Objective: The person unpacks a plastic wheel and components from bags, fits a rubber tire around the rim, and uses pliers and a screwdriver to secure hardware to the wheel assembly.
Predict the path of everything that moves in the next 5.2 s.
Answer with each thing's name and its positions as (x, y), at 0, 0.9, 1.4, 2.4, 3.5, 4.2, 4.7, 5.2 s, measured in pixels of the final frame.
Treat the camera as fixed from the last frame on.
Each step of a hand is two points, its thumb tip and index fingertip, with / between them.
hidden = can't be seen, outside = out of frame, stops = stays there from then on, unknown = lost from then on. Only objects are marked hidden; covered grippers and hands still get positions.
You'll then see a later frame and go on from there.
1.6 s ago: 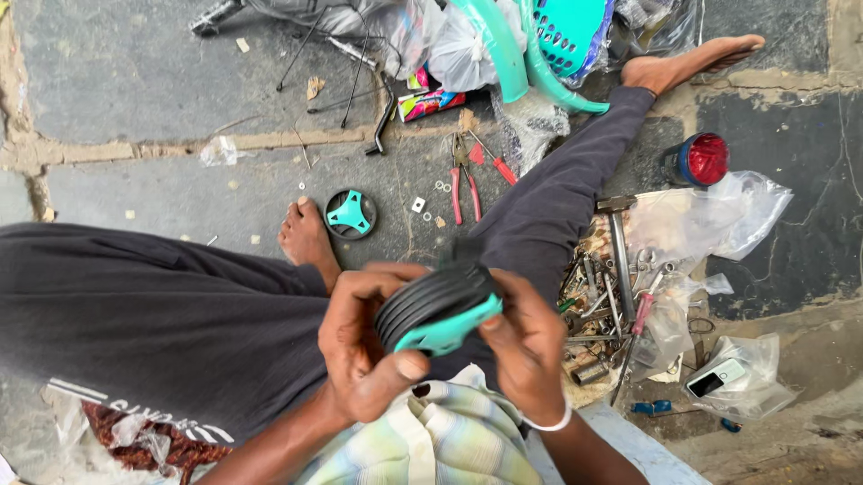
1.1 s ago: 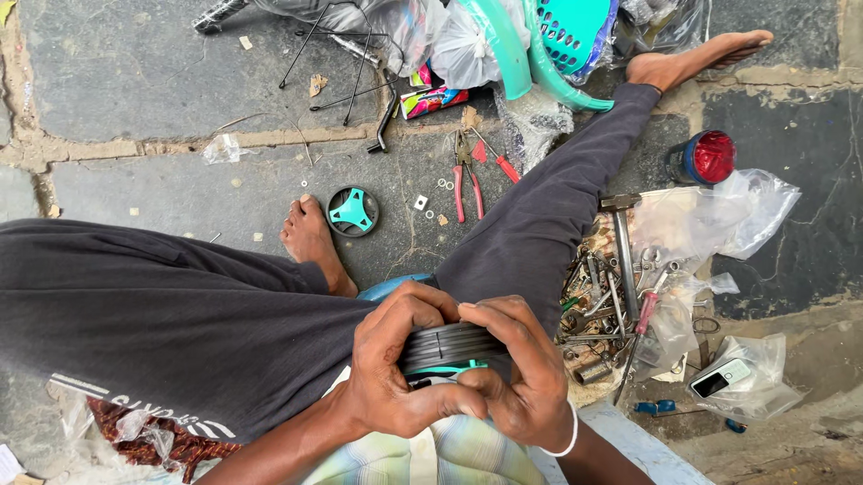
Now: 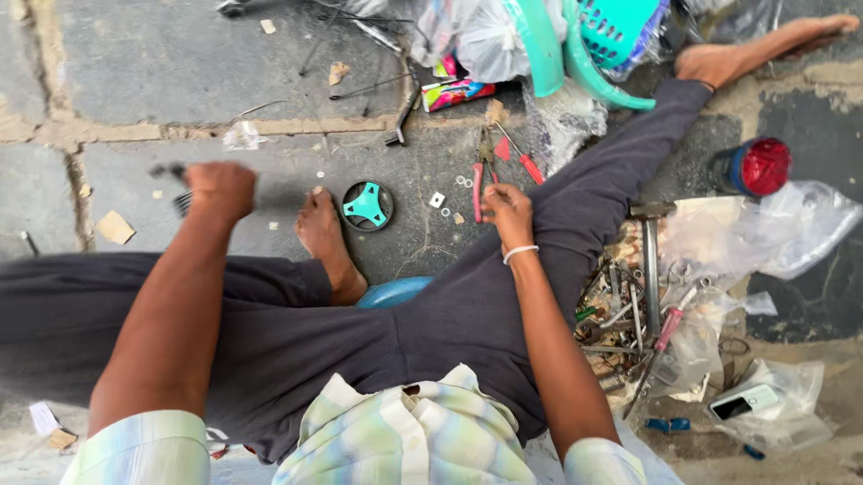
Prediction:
black training wheel with teal cap and bracket: (200, 195) (120, 237) stops
black plastic wheel with ribbed tire: (367, 206) (367, 206) (381, 214) hidden (489, 222) (403, 206) (273, 159) (281, 187)
teal three-armed hub cap: (365, 205) (365, 205) (383, 209) (412, 213) stops
black metal wheel bracket: (406, 108) (406, 108) (406, 108) (386, 216) hidden (383, 294) (350, 271) (349, 290)
left hand: (242, 193)/(238, 184) (376, 164)/(357, 129) (148, 82)/(118, 55) (386, 147)/(396, 122) (426, 234)/(439, 167) (424, 226)/(447, 200) (358, 223)/(384, 143) (363, 228)/(397, 165)
right hand: (490, 192)/(485, 190) (368, 253)/(364, 209) (395, 226)/(401, 214) (448, 142)/(432, 141) (547, 176)/(495, 131) (611, 223)/(535, 269) (456, 241)/(456, 226) (470, 215)/(467, 202)

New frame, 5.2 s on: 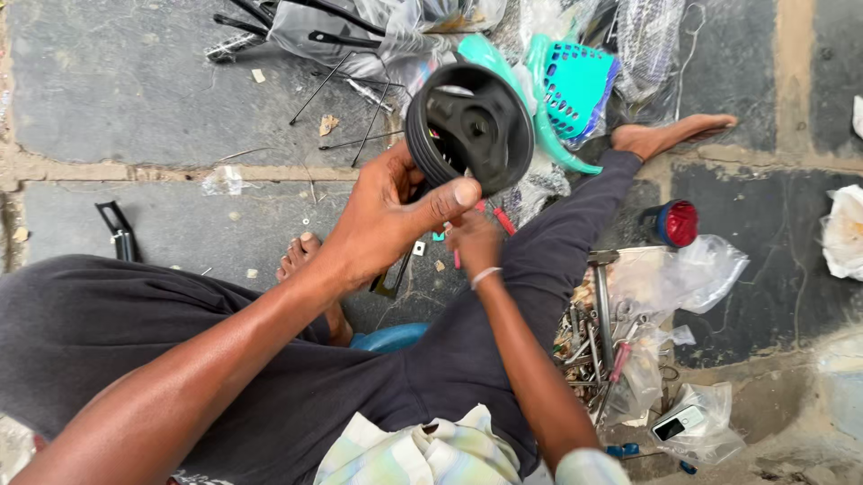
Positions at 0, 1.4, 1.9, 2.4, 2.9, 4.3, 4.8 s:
black plastic wheel with ribbed tire: (469, 131) (521, 238) (522, 235) (500, 142) (435, 132) (470, 189) (462, 190)
black metal wheel bracket: (392, 273) (398, 313) (398, 315) (400, 270) (362, 263) (374, 290) (366, 298)
small metal washer: hidden (550, 244) (545, 245) (516, 143) (439, 125) (482, 190) (468, 190)
left hand: (465, 193)/(466, 154) (528, 279)/(508, 253) (525, 277)/(510, 255) (502, 201)/(489, 178) (437, 169)/(434, 164) (458, 180)/(456, 216) (463, 194)/(447, 223)
right hand: (454, 231)/(451, 219) (545, 252)/(543, 234) (542, 264)/(542, 248) (501, 195)/(504, 189) (425, 230)/(444, 204) (513, 197)/(519, 176) (494, 206)/(510, 176)

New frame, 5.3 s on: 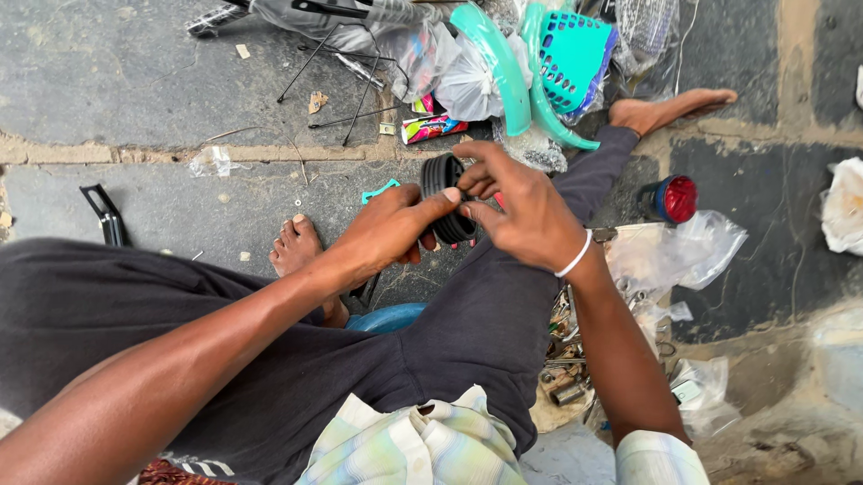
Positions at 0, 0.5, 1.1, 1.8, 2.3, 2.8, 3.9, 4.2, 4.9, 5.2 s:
black plastic wheel with ribbed tire: (448, 198) (434, 188) (436, 194) (463, 223) (468, 235) (432, 182) (455, 203) (474, 219) (480, 242) (479, 249)
black metal wheel bracket: (364, 292) (380, 252) (360, 244) (324, 232) (317, 244) (316, 231) (319, 209) (321, 217) (324, 231) (321, 237)
pink-handled pliers: (453, 229) (450, 224) (531, 225) (508, 317) (504, 318) (464, 272) hidden hidden (544, 271) (544, 271)
red-handled screwdriver: (502, 190) (502, 190) (502, 190) (502, 190) (502, 190) (502, 190) (574, 267) (556, 273) (557, 286) (547, 287)
metal cotter pin: (457, 187) (440, 185) (441, 194) hidden hidden hidden (467, 213) (487, 235) (492, 256) hidden
left hand: (455, 193)/(434, 226) (421, 179)/(419, 216) (425, 195)/(426, 203) (447, 248)/(428, 231) (457, 259)/(428, 239) (432, 200)/(415, 185) (445, 217)/(438, 190) (459, 241)/(445, 215) (459, 265)/(438, 245) (457, 270)/(440, 250)
right hand: (467, 210)/(458, 151) (459, 217)/(467, 209) (525, 235)/(515, 203) (518, 397)/(491, 371) (489, 391)/(478, 367) (446, 272)/(446, 259) (582, 274)/(567, 259) (578, 312)/(567, 266) (586, 322)/(562, 278) (589, 336)/(558, 280)

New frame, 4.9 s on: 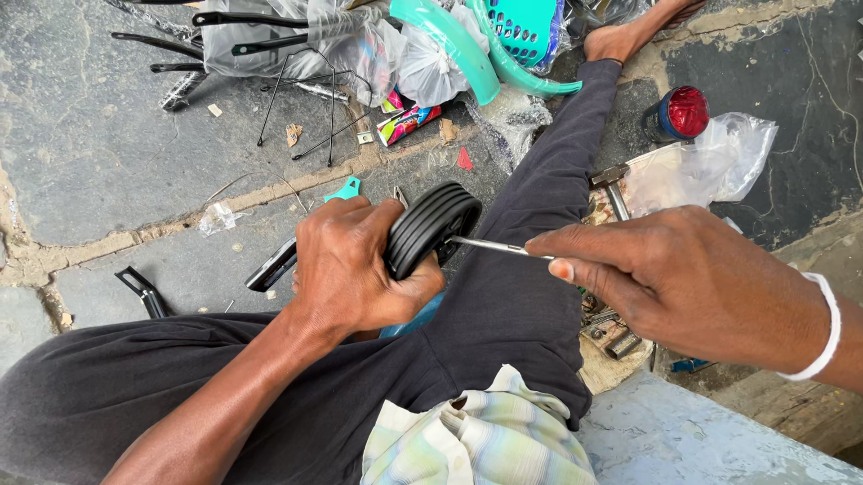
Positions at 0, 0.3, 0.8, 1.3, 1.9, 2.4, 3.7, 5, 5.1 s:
black plastic wheel with ribbed tire: (433, 230) (431, 237) (406, 214) (424, 225) (394, 220) (388, 196) (366, 163) (404, 169) (408, 173)
black metal wheel bracket: (272, 267) (268, 273) (264, 279) (267, 271) (258, 281) (269, 285) hidden (265, 208) (267, 209)
pink-handled pliers: (401, 198) (401, 198) (401, 198) (401, 198) (401, 198) (401, 198) (401, 198) (481, 261) (479, 262)
red-handled screwdriver: (526, 251) (514, 255) (507, 249) (523, 246) (528, 241) (521, 272) (471, 164) (442, 222) (442, 222)
metal cotter pin: (449, 240) hidden hidden hidden hidden (410, 203) (381, 161) hidden hidden
left hand: (419, 259)/(392, 246) (416, 264)/(391, 251) (395, 244)/(378, 230) (411, 250)/(382, 242) (405, 256)/(377, 254) (382, 222)/(371, 204) (358, 173)/(357, 174) (399, 193)/(377, 165) (405, 203)/(383, 164)
right hand: (561, 281)/(530, 241) (569, 294)/(523, 245) (551, 269)/(511, 251) (554, 293)/(532, 239) (526, 282)/(502, 254) (524, 301)/(513, 257) (484, 195)/(485, 179) (504, 317)/(484, 302) (499, 315)/(469, 296)

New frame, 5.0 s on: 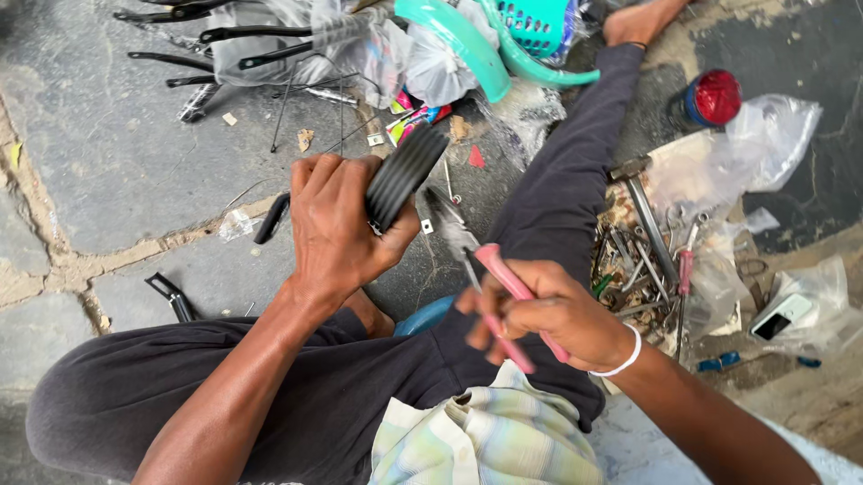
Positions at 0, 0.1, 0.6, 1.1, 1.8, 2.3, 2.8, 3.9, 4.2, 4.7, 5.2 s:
black plastic wheel with ribbed tire: (406, 176) (410, 181) (417, 191) (406, 181) (406, 173) (414, 178) (425, 184) (335, 148) (342, 125) (347, 146) (408, 207)
teal three-armed hub cap: (360, 200) (360, 200) (360, 200) (360, 200) (360, 200) (360, 200) (360, 200) (360, 200) (399, 167) (475, 103) (426, 231)
black metal wheel bracket: (271, 220) (272, 221) (273, 230) (277, 220) (275, 246) (287, 247) (293, 259) hidden hidden (236, 255) (263, 280)
pink-handled pliers: (483, 269) (492, 276) (482, 272) (519, 274) hidden hidden (388, 375) (381, 228) (286, 227) stops
small metal washer: hidden hidden hidden hidden hidden hidden hidden (346, 150) (351, 127) hidden hidden
metal cotter pin: hidden hidden hidden hidden hidden hidden hidden (349, 148) (355, 126) hidden hidden
left hand: (402, 201)/(379, 174) (408, 211)/(384, 173) (413, 220)/(386, 182) (411, 223)/(383, 178) (409, 201)/(376, 177) (410, 208)/(380, 187) (433, 216)/(393, 187) (337, 167)/(331, 163) (338, 141)/(334, 142) (258, 122)/(335, 137) (385, 239)/(401, 225)
right hand: (510, 324)/(490, 309) (505, 322)/(475, 302) (505, 316)/(490, 310) (487, 340)/(473, 313) (499, 256)/(507, 238) (512, 288)/(511, 269) (484, 290)/(494, 255) (406, 253)/(409, 231) (366, 212)/(370, 189) (496, 173)/(517, 136) (472, 247)/(488, 224)

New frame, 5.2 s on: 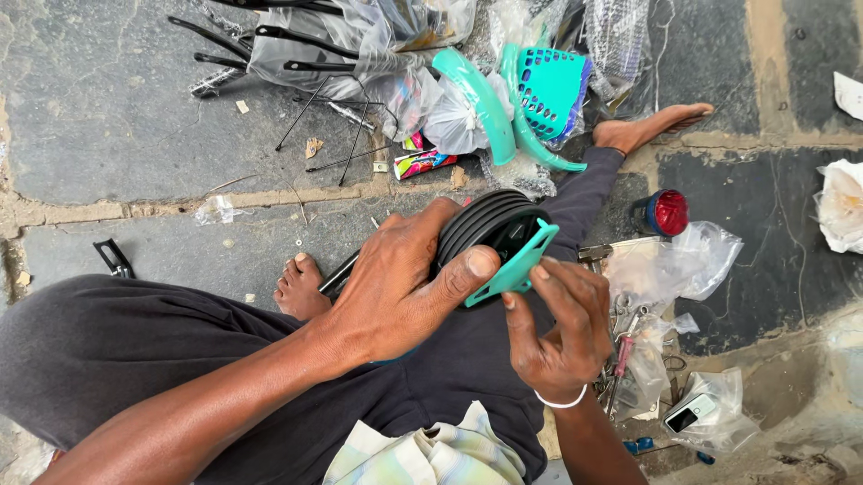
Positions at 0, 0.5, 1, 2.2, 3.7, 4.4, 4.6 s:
black plastic wheel with ribbed tire: (491, 240) (497, 244) (502, 251) (482, 333) (491, 314) (503, 346) (500, 351)
teal three-armed hub cap: (515, 264) (515, 273) (516, 279) (483, 360) (497, 348) (486, 368) (488, 371)
left hand: (490, 263)/(461, 254) (486, 251)/(462, 247) (522, 338)/(474, 246) (502, 428)/(494, 283) (498, 342)/(488, 287) (528, 421)/(501, 317) (533, 423)/(499, 320)
right hand: (508, 287)/(541, 270) (510, 300)/(542, 283) (517, 306)/(546, 286) (528, 363)/(536, 295) (510, 348)/(517, 276) (500, 391)/(521, 302) (491, 378)/(518, 314)

